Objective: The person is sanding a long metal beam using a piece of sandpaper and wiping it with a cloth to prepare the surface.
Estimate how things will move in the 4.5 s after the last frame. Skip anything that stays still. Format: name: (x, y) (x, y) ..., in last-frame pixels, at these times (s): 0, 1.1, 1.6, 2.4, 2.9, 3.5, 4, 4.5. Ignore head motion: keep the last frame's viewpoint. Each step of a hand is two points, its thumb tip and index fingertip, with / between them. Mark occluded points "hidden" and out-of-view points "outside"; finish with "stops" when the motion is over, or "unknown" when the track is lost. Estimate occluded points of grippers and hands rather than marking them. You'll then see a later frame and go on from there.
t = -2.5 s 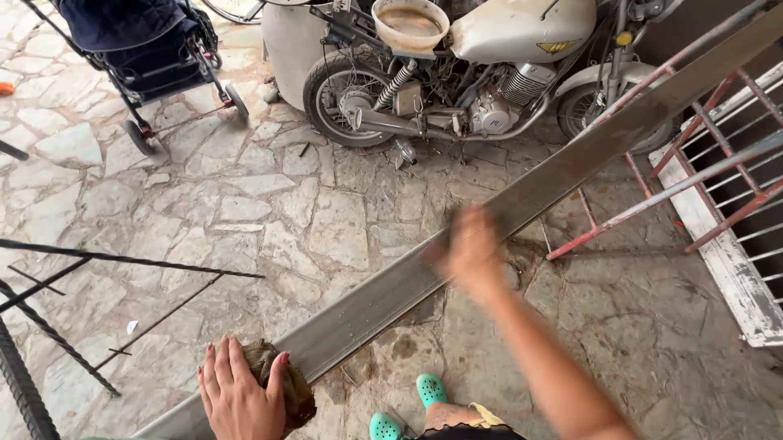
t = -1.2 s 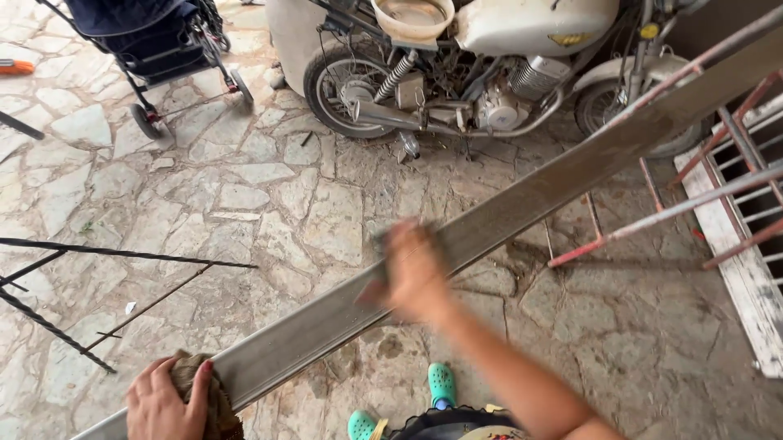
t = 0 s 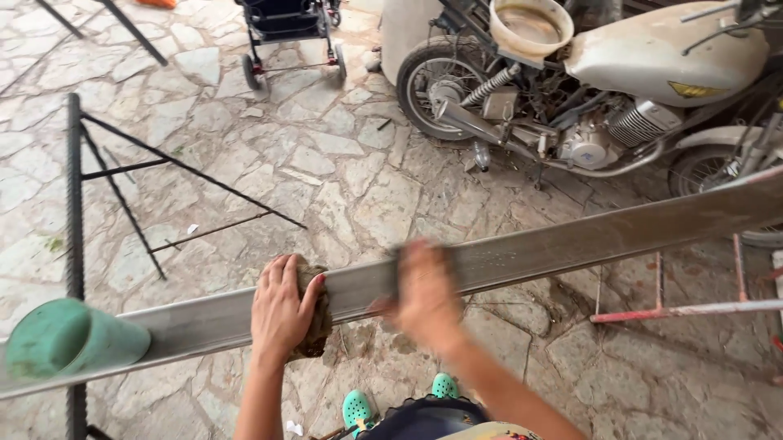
dark sandpaper sheet: (422, 274) (410, 270) (359, 277) (410, 311) (478, 274) (415, 295) (449, 277) (488, 247)
right hand: (368, 306)/(411, 241) (363, 309)/(397, 246) (323, 357)/(339, 264) (378, 371)/(397, 282) (417, 321)/(456, 251) (381, 344)/(407, 260) (426, 319)/(430, 249) (435, 249)/(468, 207)

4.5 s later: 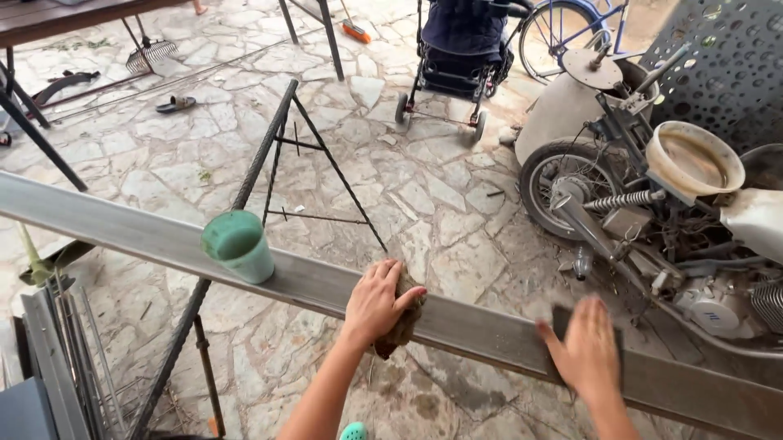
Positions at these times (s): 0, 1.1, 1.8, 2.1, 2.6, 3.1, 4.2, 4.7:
dark sandpaper sheet: (585, 345) (481, 328) (492, 336) (479, 350) (538, 330) (518, 313) (533, 320) (477, 333)
left hand: (422, 288)/(401, 264) (408, 274)/(405, 267) (400, 274)/(399, 264) stops
right hand: (531, 320)/(576, 298) (421, 325)/(465, 280) (441, 321)/(482, 282) (429, 338)/(474, 291) (483, 313)/(527, 282) (475, 302)/(515, 275) (482, 310)/(524, 281) (432, 329)/(471, 284)

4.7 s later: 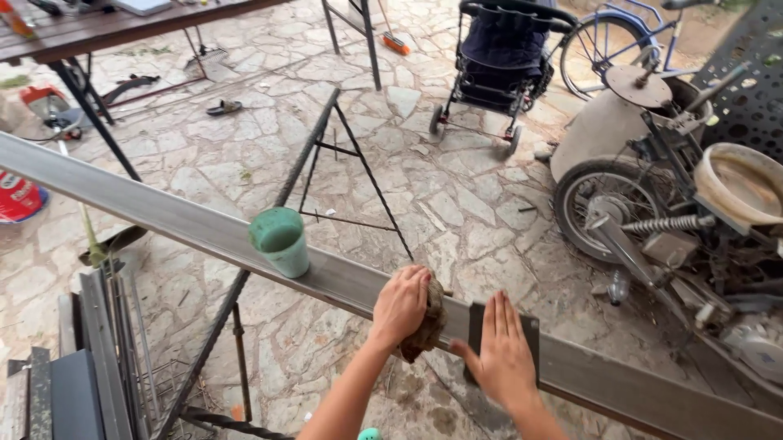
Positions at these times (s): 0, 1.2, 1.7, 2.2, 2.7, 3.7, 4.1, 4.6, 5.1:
dark sandpaper sheet: (503, 343) (512, 356) (532, 333) (484, 309) (479, 344) (483, 320) (483, 335) (529, 360) (568, 350)
right hand: (458, 335)/(499, 294) (457, 344)/(516, 306) (465, 323)/(524, 291) (428, 315)/(477, 278) (421, 358)/(465, 300) (428, 326)/(476, 281) (432, 329)/(482, 292) (464, 361)/(520, 317) (497, 341)/(556, 311)

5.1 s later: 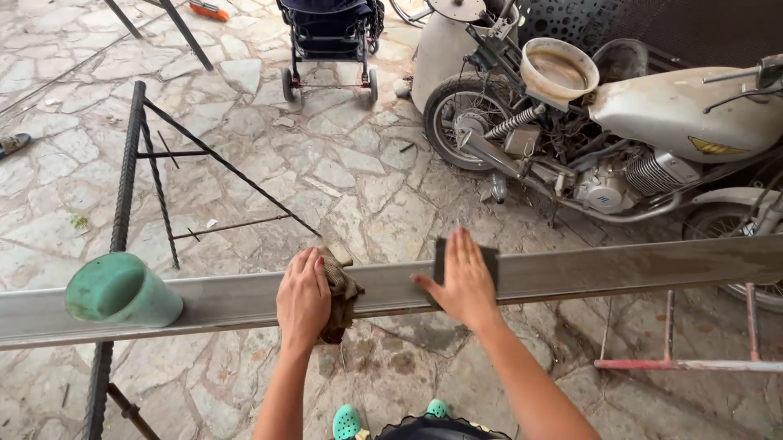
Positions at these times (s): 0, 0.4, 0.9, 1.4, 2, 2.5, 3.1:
dark sandpaper sheet: (466, 270) (451, 271) (422, 276) (437, 296) (443, 269) (389, 292) (412, 274)
right hand: (406, 290)/(447, 240) (395, 289)/(432, 234) (374, 315)/(405, 248) (390, 338)/(417, 264) (392, 296)/(427, 242) (343, 330)/(372, 259) (363, 296)/(405, 240)

